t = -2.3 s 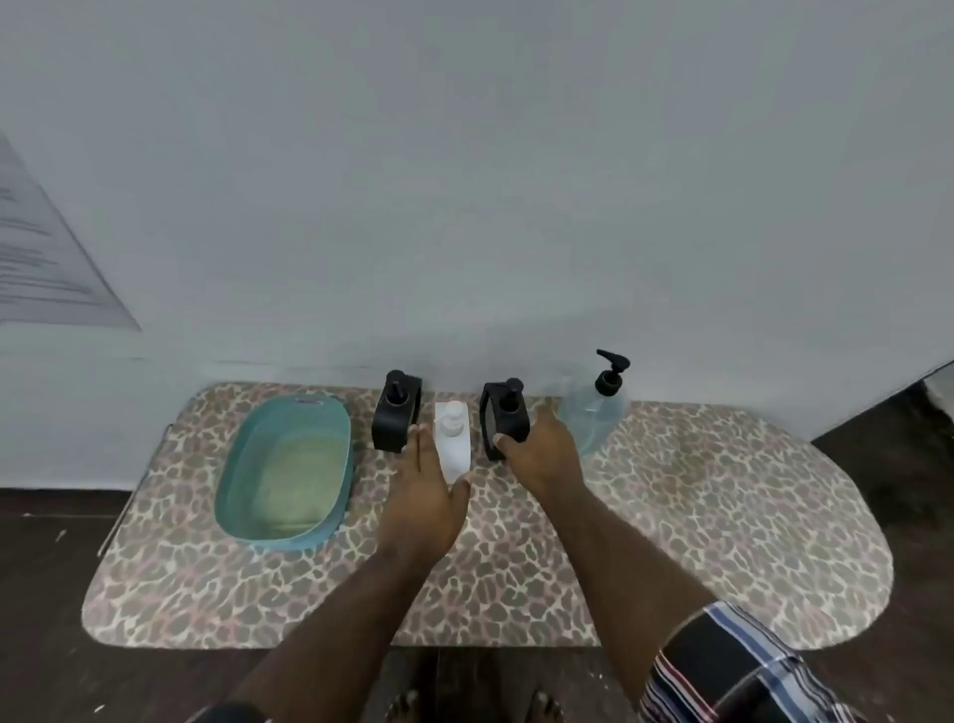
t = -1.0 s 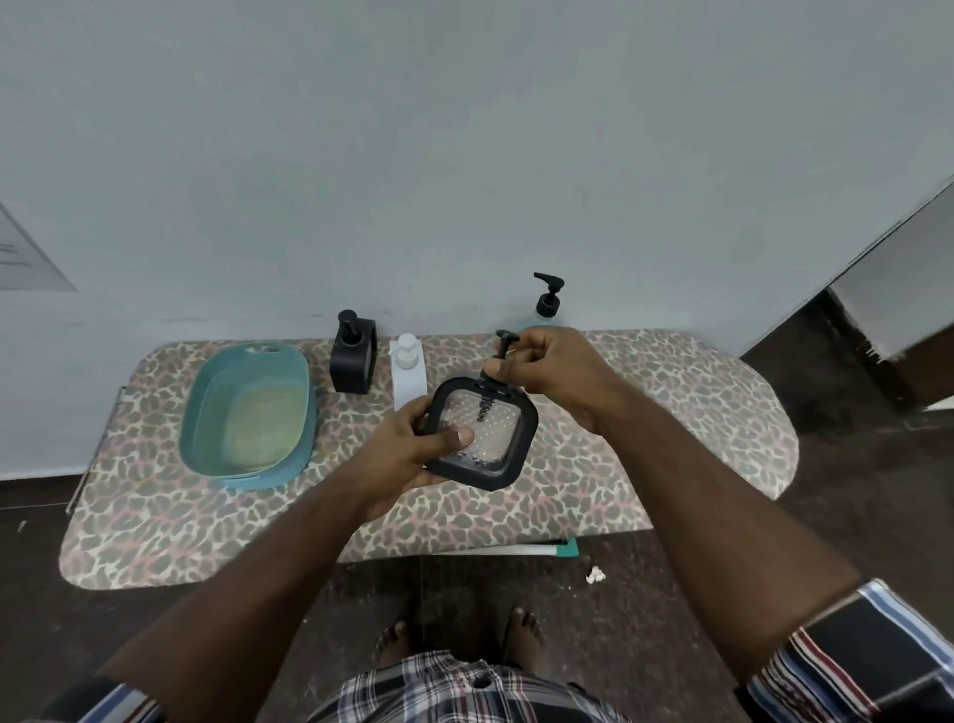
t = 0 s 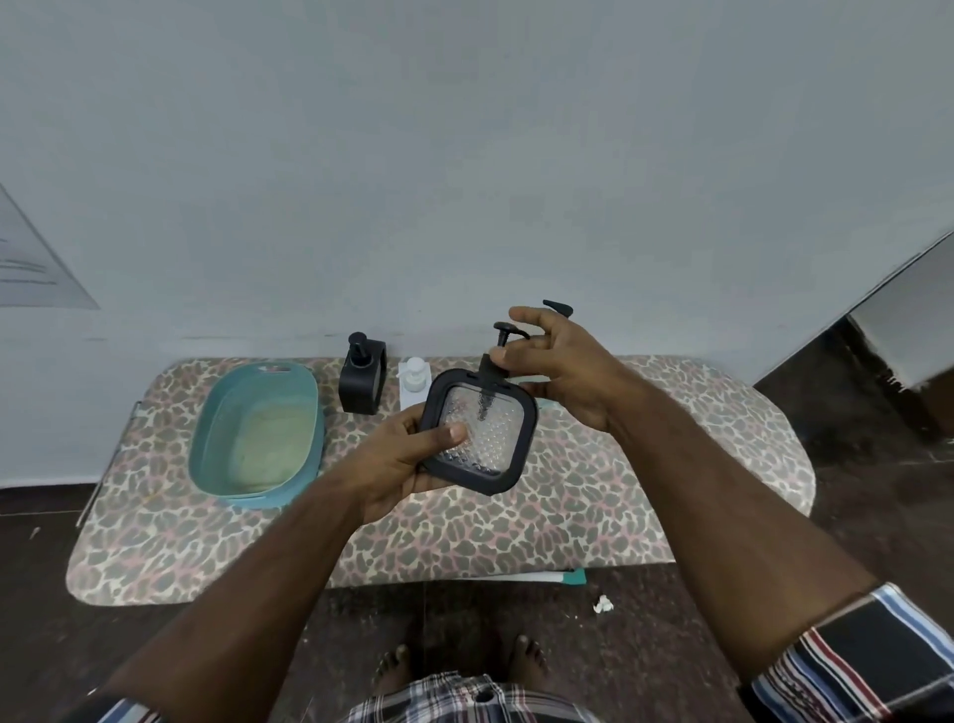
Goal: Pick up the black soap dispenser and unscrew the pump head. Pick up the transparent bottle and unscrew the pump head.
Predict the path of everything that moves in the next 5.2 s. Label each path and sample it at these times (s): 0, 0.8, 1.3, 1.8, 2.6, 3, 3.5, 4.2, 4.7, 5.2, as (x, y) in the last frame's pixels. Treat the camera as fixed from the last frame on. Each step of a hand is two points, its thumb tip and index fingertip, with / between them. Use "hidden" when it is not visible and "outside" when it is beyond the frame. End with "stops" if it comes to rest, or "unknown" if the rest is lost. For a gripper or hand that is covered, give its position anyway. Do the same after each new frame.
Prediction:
black soap dispenser with clear window: (479, 431) (485, 433) (483, 444) (479, 447) (447, 463) (453, 473) (463, 467) stops
black pump head with short tube: (499, 350) (508, 350) (531, 339) (566, 329) (543, 439) (518, 470) (522, 480) stops
transparent bottle: (541, 371) (541, 371) (541, 371) (541, 371) (541, 371) (541, 371) (541, 371) (553, 349) (561, 360) (597, 364)
left hand: (465, 435)/(467, 420) (472, 438)/(471, 416) (473, 447)/(471, 420) (466, 449)/(461, 415) (440, 489)/(420, 458) (441, 502)/(423, 474) (447, 496)/(438, 456) (399, 486)/(414, 445) (458, 385)/(464, 343) (556, 333)/(565, 312)
right hand: (493, 358)/(505, 319) (491, 355)/(511, 322) (510, 339)/(530, 299) (560, 317)/(573, 293) (546, 432)/(553, 440) (525, 464)/(522, 474) (537, 465)/(541, 473) (514, 380)/(569, 349) (525, 392)/(570, 362) (516, 397)/(565, 341)

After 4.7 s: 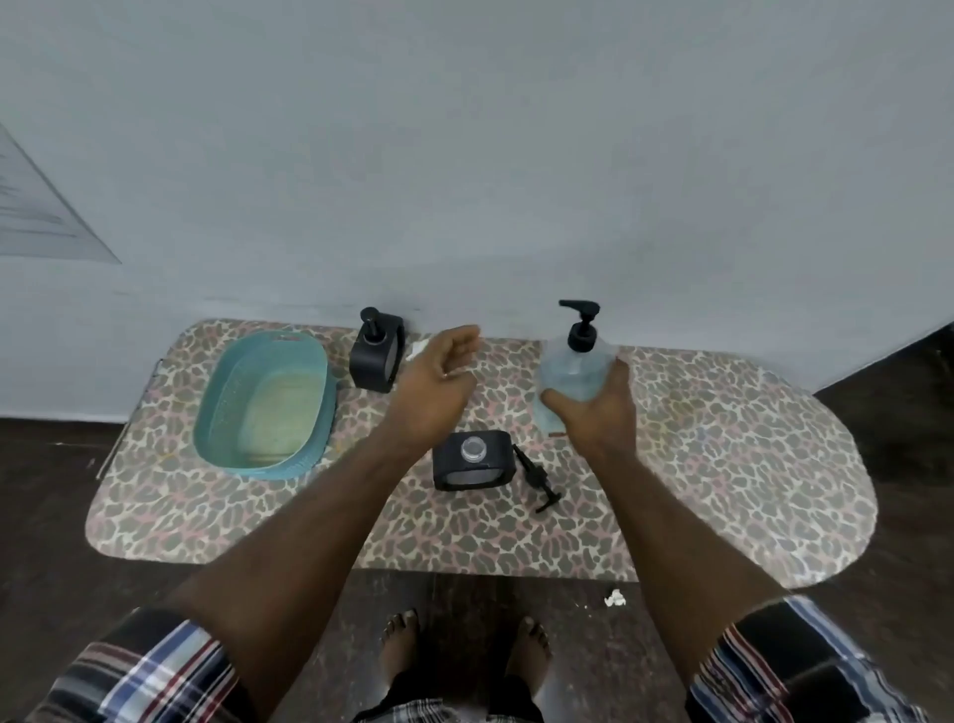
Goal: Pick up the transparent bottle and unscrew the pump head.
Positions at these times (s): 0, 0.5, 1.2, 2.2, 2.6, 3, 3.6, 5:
transparent bottle: (571, 380) (589, 437) (596, 419) (643, 397) (581, 373) (578, 380) (568, 365) (565, 339)
black pump head with long tube: (581, 326) (588, 316) (574, 298) (598, 331) (570, 352) (568, 324) (561, 295) (783, 220)
left hand: (465, 379)/(477, 333) (576, 336)/(590, 312) (575, 329)/(580, 287) (594, 365)/(587, 310) (557, 401)/(547, 352) (561, 380)/(534, 340) (553, 364)/(531, 342) (543, 344)/(526, 320)
right hand: (542, 390)/(598, 359) (525, 403)/(589, 342) (514, 394)/(592, 311) (540, 407)/(602, 337) (532, 413)/(566, 363) (547, 349)/(556, 330) (548, 316)/(546, 298) (753, 217)/(756, 226)

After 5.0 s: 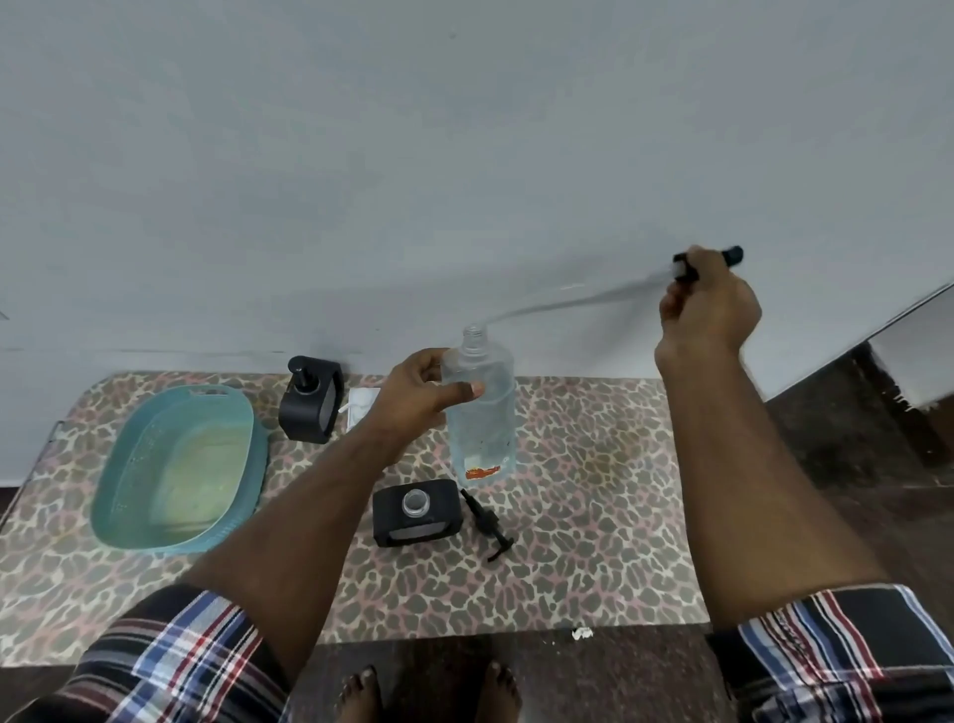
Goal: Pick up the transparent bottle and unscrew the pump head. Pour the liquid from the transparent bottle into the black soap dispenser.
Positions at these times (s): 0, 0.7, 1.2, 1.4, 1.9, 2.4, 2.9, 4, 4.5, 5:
black soap dispenser with clear window: (417, 513) (417, 513) (417, 513) (417, 513) (418, 512) (429, 489) (398, 426) (397, 370) (396, 367) (407, 364)
transparent bottle: (480, 410) (472, 413) (483, 403) (498, 403) (509, 440) (507, 453) (495, 334) (486, 250) (502, 244) (512, 238)
black pump head with long tube: (702, 264) (560, 492) (559, 507) stops
left hand: (482, 389)/(465, 362) (474, 400)/(455, 368) (483, 395)/(467, 356) (490, 399)/(483, 353) (427, 522)/(408, 444) (402, 524)/(397, 478) (366, 461)/(358, 384) (344, 397)/(337, 306) (349, 390)/(334, 300) (359, 386)/(348, 295)
right hand: (676, 257)/(679, 266) (544, 504)/(561, 491) (494, 435)/(518, 374) (471, 425)/(505, 358) (478, 452)/(520, 391) (477, 473)/(519, 407) (463, 389)/(510, 287) (478, 302)/(492, 172) (493, 280)/(500, 163) (504, 277)/(509, 162)

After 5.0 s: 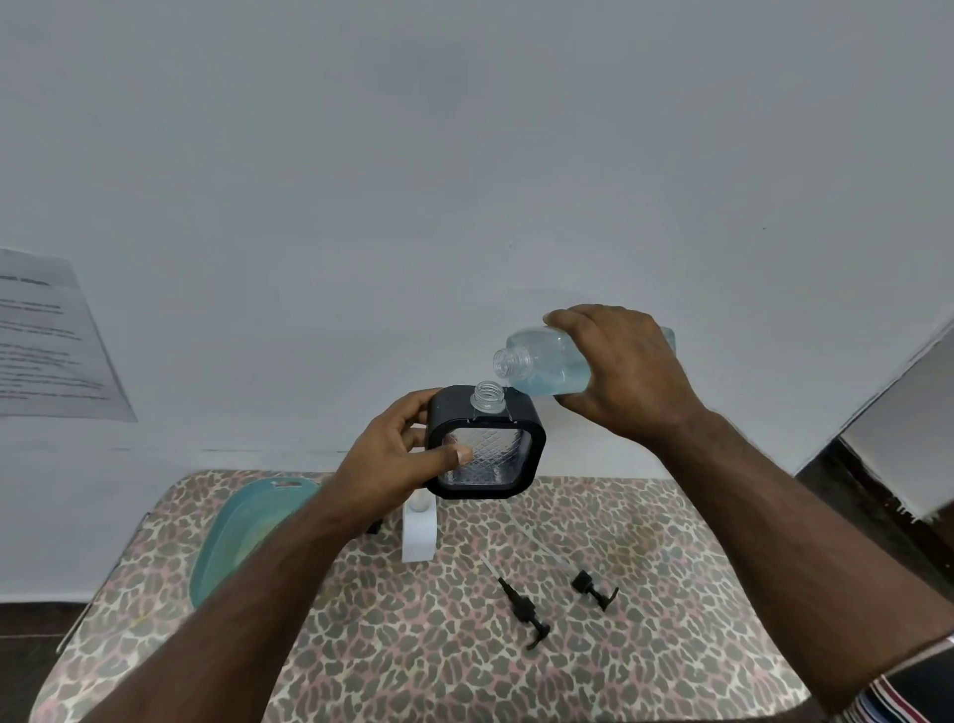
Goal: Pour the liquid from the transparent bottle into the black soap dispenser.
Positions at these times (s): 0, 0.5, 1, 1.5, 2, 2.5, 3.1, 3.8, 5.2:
black soap dispenser with clear window: (486, 443) (488, 437) (484, 434) (483, 431) (479, 430) (479, 428) (479, 427) (477, 426) (481, 432)

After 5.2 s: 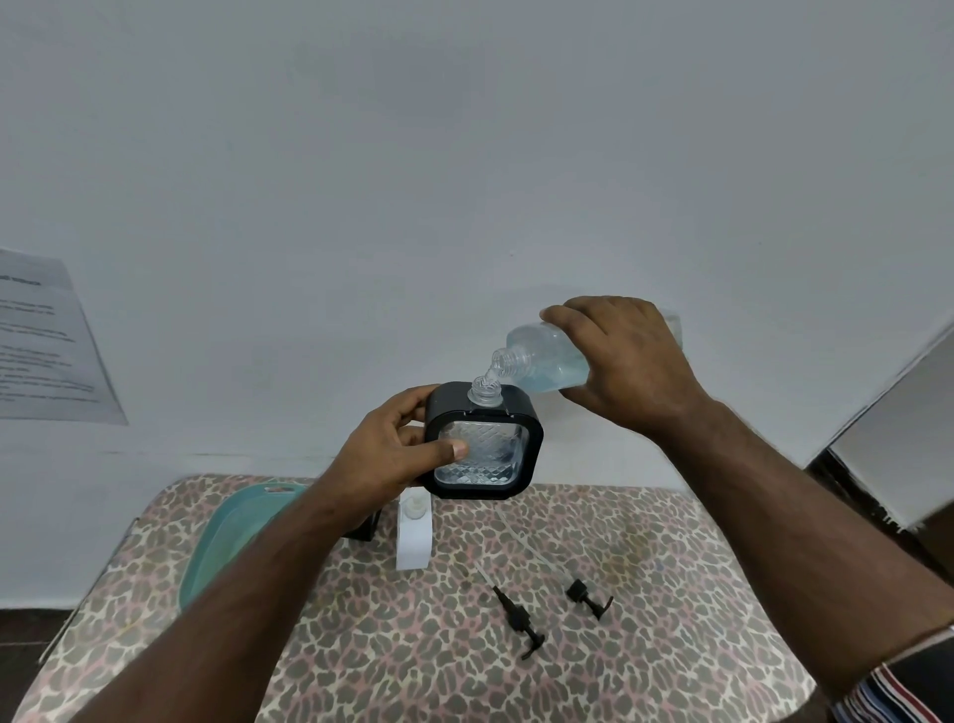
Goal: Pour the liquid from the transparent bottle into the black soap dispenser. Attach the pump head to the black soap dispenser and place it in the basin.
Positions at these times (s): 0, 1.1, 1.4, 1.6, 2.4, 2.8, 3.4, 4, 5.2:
black soap dispenser with clear window: (483, 441) (482, 443) (481, 441) (481, 441) (479, 436) (472, 439) (435, 531) (433, 595) (440, 505)
black pump head with short tube: (517, 619) (517, 619) (517, 619) (517, 619) (517, 619) (517, 619) (517, 619) (517, 619) (531, 459)
transparent bottle: (558, 356) (558, 358) (557, 356) (556, 356) (541, 355) (549, 344) (505, 478) (491, 502) (480, 537)
left hand: (461, 447)/(455, 392) (460, 449)/(457, 395) (459, 449)/(456, 393) (459, 447)/(455, 393) (461, 449)/(454, 392) (453, 453)/(444, 400) (425, 553)/(412, 506) (421, 626)/(416, 575) (425, 526)/(419, 476)
right hand: (561, 377)/(553, 314) (562, 379)/(553, 315) (560, 378)/(553, 313) (559, 376)/(552, 314) (543, 383)/(544, 314) (521, 375)/(561, 304) (497, 493)/(520, 453) (493, 530)/(513, 481) (560, 478)/(532, 444)

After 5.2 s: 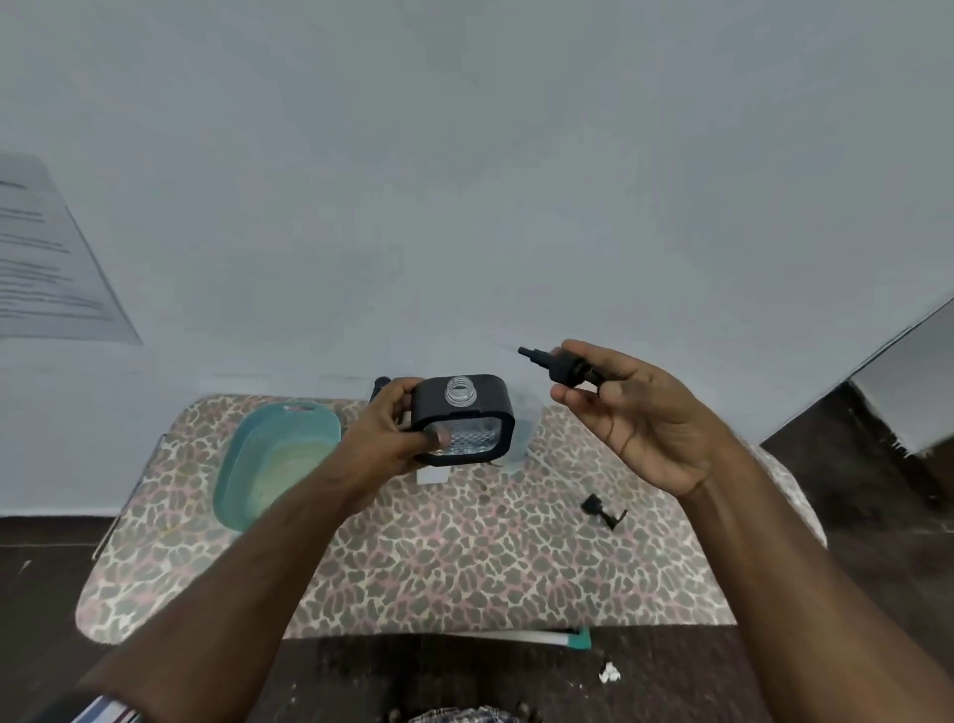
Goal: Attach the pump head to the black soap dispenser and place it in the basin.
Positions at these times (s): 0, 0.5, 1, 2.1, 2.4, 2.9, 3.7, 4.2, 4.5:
black soap dispenser with clear window: (464, 420) (466, 424) (486, 408) (503, 369) (503, 368) (506, 369) (507, 361) (503, 364) (495, 374)
black pump head with short tube: (566, 368) (554, 335) (496, 322) (513, 294) (512, 296) (514, 300) (517, 281) (515, 286) (507, 299)
left hand: (449, 440)/(440, 392) (452, 442)/(445, 397) (472, 423)/(470, 370) (488, 376)/(479, 321) (488, 376)/(479, 321) (487, 375)/(482, 320) (488, 361)/(483, 304) (485, 363)/(476, 304) (479, 377)/(471, 317)
right hand: (598, 388)/(563, 356) (554, 342)/(556, 322) (484, 338)/(491, 319) (500, 324)/(526, 219) (503, 325)/(527, 221) (512, 316)/(525, 222) (504, 304)/(520, 205) (501, 311)/(512, 221) (497, 321)/(510, 245)

